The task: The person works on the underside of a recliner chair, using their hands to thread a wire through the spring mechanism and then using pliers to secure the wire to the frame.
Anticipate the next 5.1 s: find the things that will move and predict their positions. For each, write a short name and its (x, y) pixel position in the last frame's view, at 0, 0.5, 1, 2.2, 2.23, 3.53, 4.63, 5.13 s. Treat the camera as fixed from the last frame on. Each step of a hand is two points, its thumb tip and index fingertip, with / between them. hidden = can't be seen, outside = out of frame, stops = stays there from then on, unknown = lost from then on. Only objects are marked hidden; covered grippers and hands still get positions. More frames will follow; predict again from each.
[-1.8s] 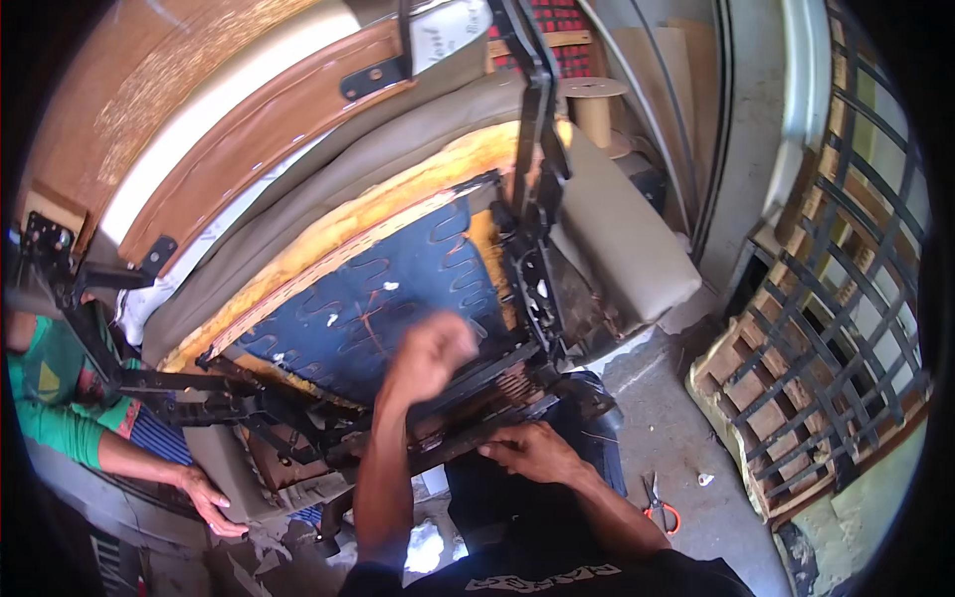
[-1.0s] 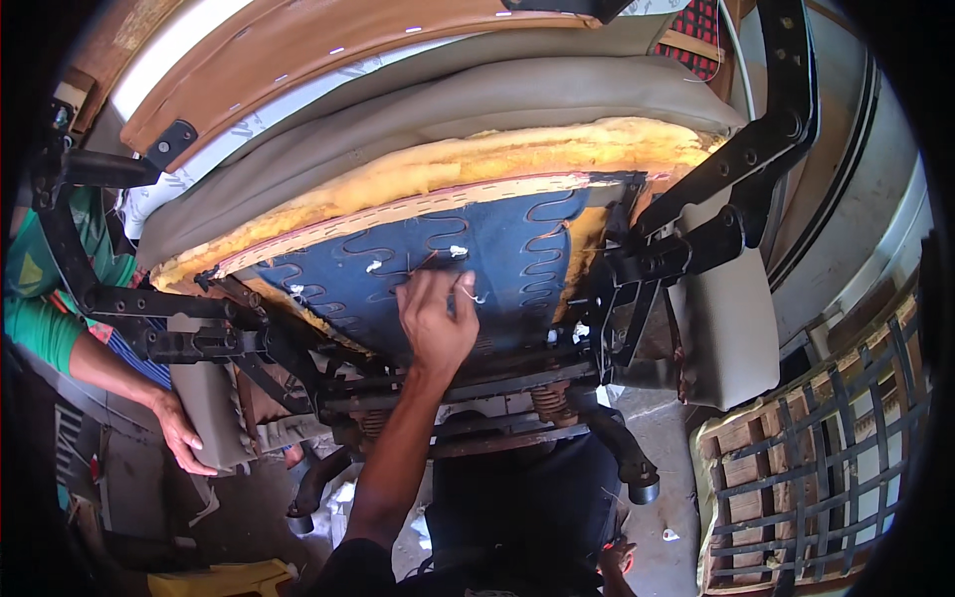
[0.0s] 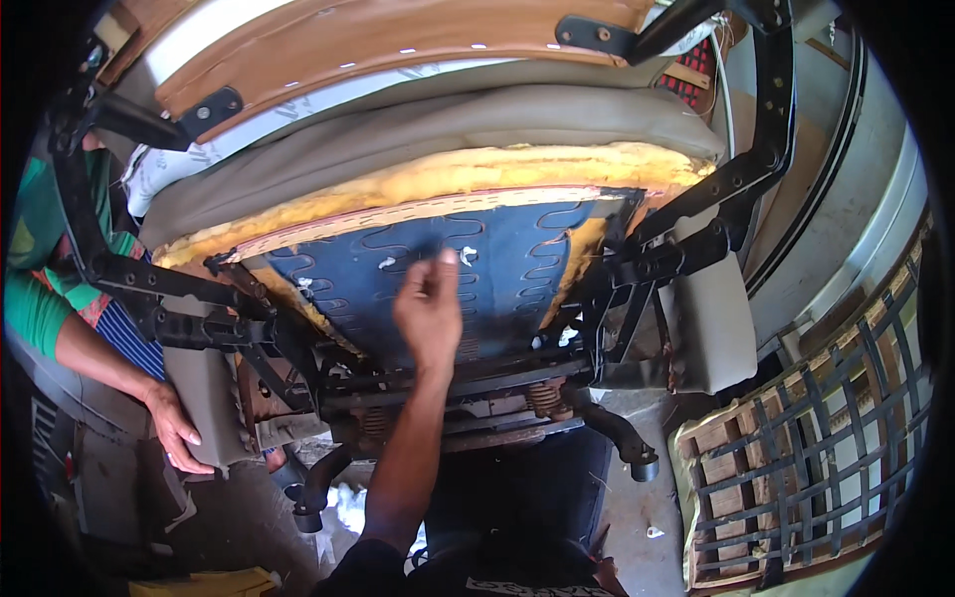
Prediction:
thin orange twine: hidden hidden hidden (418, 268) (418, 270) hidden (433, 270) (440, 265)
left hand: (446, 254)/(446, 264) (451, 249)/(445, 246) (461, 249)/(456, 250) (486, 285)/(481, 279) (486, 287)/(482, 282) (465, 253)/(459, 251) (485, 277)/(467, 257) (482, 263)/(479, 258)
right hand: (586, 557)/(599, 562) (510, 411)/(506, 383) (491, 293)/(473, 254) (493, 296)/(484, 256) (496, 296)/(486, 255) (490, 291)/(482, 252) (491, 272)/(491, 254) (495, 285)/(486, 251)

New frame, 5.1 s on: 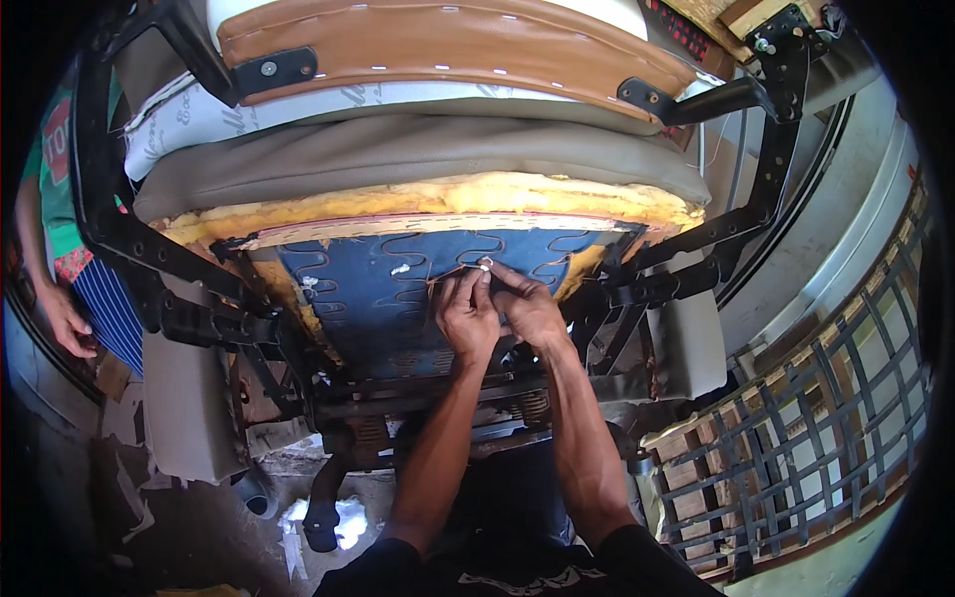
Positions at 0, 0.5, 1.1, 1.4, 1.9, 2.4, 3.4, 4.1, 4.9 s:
thin orange twine: (445, 275) (433, 281) (430, 280) (429, 279) (427, 276) (429, 284) (429, 284) (429, 293) (446, 286)
left hand: (481, 276)/(479, 271) (476, 275)/(474, 265) (476, 275)/(470, 270) (471, 293)/(473, 289) (478, 264)/(473, 258) (516, 420)/(515, 414) (489, 392)/(493, 385) (422, 289)/(422, 273) (429, 292)/(427, 286)
right hand: (494, 298)/(484, 264) (494, 289)/(483, 264) (494, 278)/(482, 281) (495, 264)/(491, 268) (481, 286)/(476, 284) (505, 308)/(495, 329) (519, 377)/(517, 371) (443, 307)/(437, 307) (452, 300)/(443, 294)

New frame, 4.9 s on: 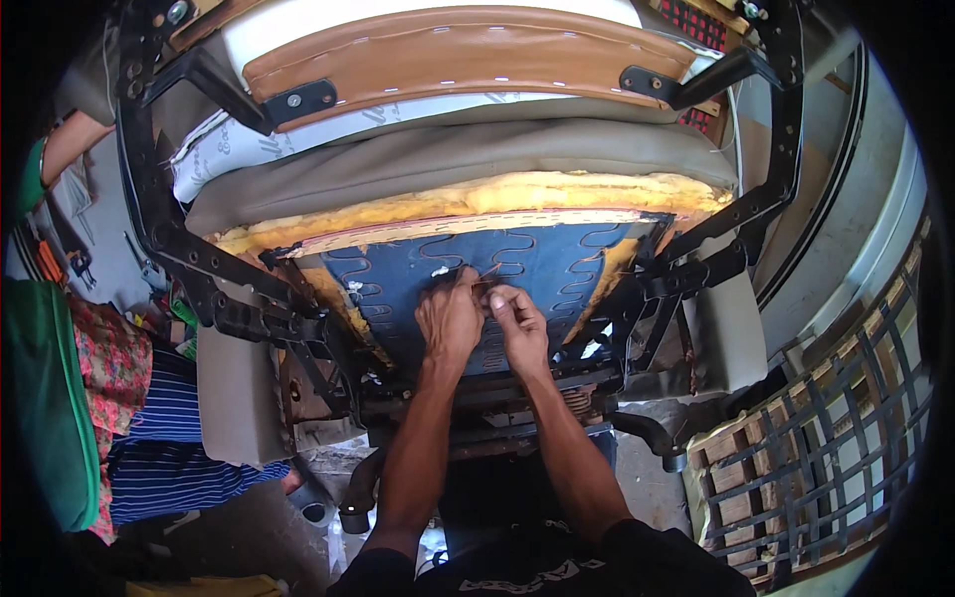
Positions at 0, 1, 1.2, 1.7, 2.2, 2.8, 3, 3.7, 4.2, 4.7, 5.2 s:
left hand: (472, 294)/(470, 288) (479, 291)/(479, 274) (487, 288)/(485, 274) (491, 288)/(486, 280) (485, 290)/(485, 274) (481, 287)/(485, 274) (479, 285)/(483, 275) (479, 286)/(481, 276) (471, 290)/(474, 285) (471, 337)/(474, 333) (468, 355)/(470, 352)
right hand: (493, 300)/(485, 295) (500, 283)/(492, 273) (523, 284)/(517, 279) (514, 287)/(503, 275) (507, 293)/(497, 278) (518, 292)/(522, 282) (507, 286)/(511, 276) (496, 290)/(492, 283) (496, 299)/(485, 285) (480, 294)/(468, 294) (482, 322)/(478, 310)

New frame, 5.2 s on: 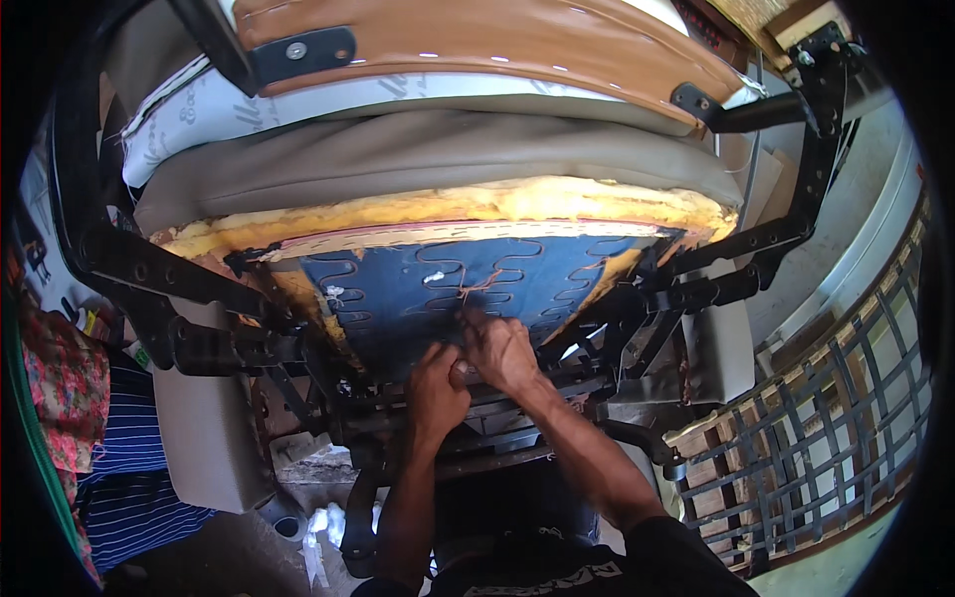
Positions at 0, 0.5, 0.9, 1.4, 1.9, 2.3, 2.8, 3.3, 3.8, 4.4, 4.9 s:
small white glue bottle: hidden hidden hidden hidden hidden hidden hidden (701, 470) (625, 397) (499, 307) (496, 304)
thin orange twine: (467, 293) (465, 298) (464, 298) (461, 294) (454, 284) (404, 262) (446, 280) (456, 287) (467, 283) stops
left hand: (459, 363)/(461, 360) (448, 364)/(451, 359) (447, 362)/(450, 358) (439, 359)/(439, 357) (440, 293)/(434, 288) (407, 283)/(407, 279) (432, 293)/(428, 295) (448, 295)/(438, 289) (456, 298)/(456, 296) stops
right hand: (472, 327)/(467, 314) (500, 307)/(492, 283) (499, 297)/(487, 278) (461, 340)/(461, 342) (471, 433)/(469, 423) (621, 526)/(622, 525) (638, 525)/(636, 528) (696, 468)/(727, 457) (588, 406)/(607, 377) (487, 317)/(511, 311) (491, 313)/(512, 306)

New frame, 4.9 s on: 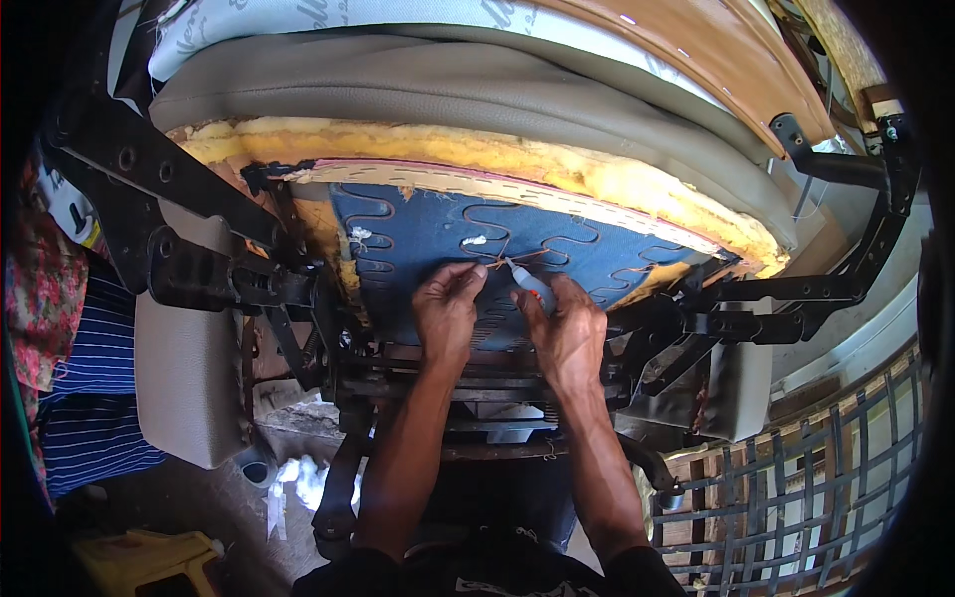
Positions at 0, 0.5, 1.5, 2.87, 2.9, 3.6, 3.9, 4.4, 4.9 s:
small white glue bottle: (530, 285) (536, 279) (541, 280) (540, 280) (539, 280) (533, 276) (573, 332) (596, 503) hidden
left hand: (482, 269)/(479, 267) (484, 262)/(482, 262) (483, 264)/(484, 266) (485, 266)/(486, 266) (485, 266)/(487, 266) (481, 261)/(481, 261) (479, 265)/(479, 264) (436, 284)/(426, 259) (486, 284)/(468, 256)
right hand: (522, 294)/(545, 291) (530, 293)/(548, 270) (533, 288)/(551, 270) (531, 289)/(548, 272) (530, 289)/(547, 272) (527, 286)/(544, 265) (561, 342)/(574, 316) (585, 517)/(596, 497) (588, 535)/(600, 528)

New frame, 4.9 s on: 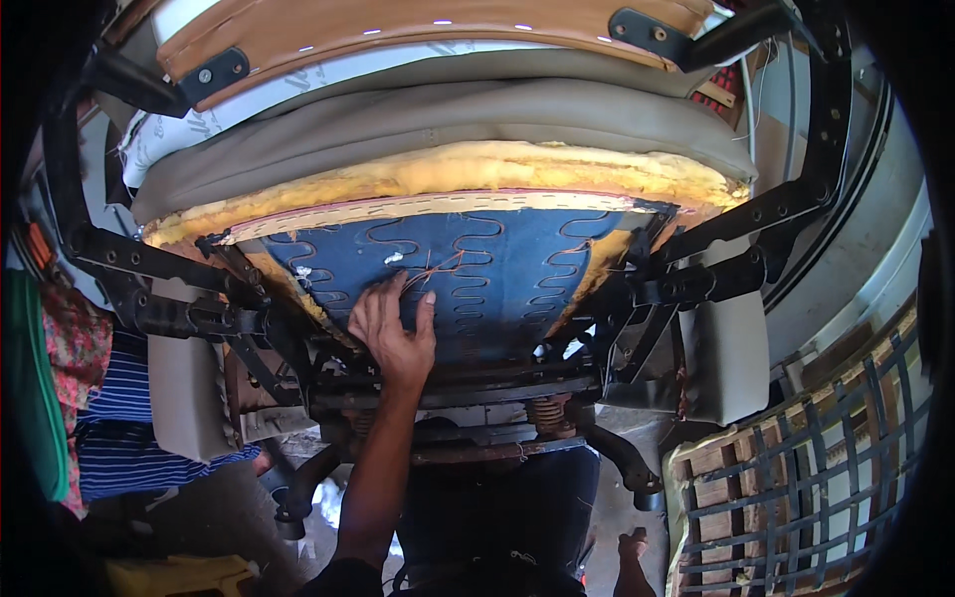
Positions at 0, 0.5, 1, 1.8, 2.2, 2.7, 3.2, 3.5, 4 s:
orange-handled scissors: hidden (571, 573) (577, 565) (721, 529) (592, 397) (499, 304) (493, 298) (507, 303) (480, 285)
thin orange twine: (431, 270) (424, 271) (426, 270) (437, 274) (444, 271) (452, 266) (454, 264) (455, 261) hidden
left hand: (431, 297)/(407, 274) (422, 291)/(400, 273) (418, 289)/(404, 281) (425, 291)/(429, 288) (426, 276)/(445, 281) (443, 280)/(451, 280) (444, 282)/(453, 281) (479, 324)/(481, 326) (389, 283)/(387, 274)
right hand: (622, 537)/(635, 528) (622, 530)/(637, 527) (553, 550)/(569, 548) (714, 545)/(706, 538) (598, 456)/(633, 414) (504, 324)/(552, 316) (500, 316)/(550, 311) (516, 332)/(565, 314) (522, 313)/(535, 266)

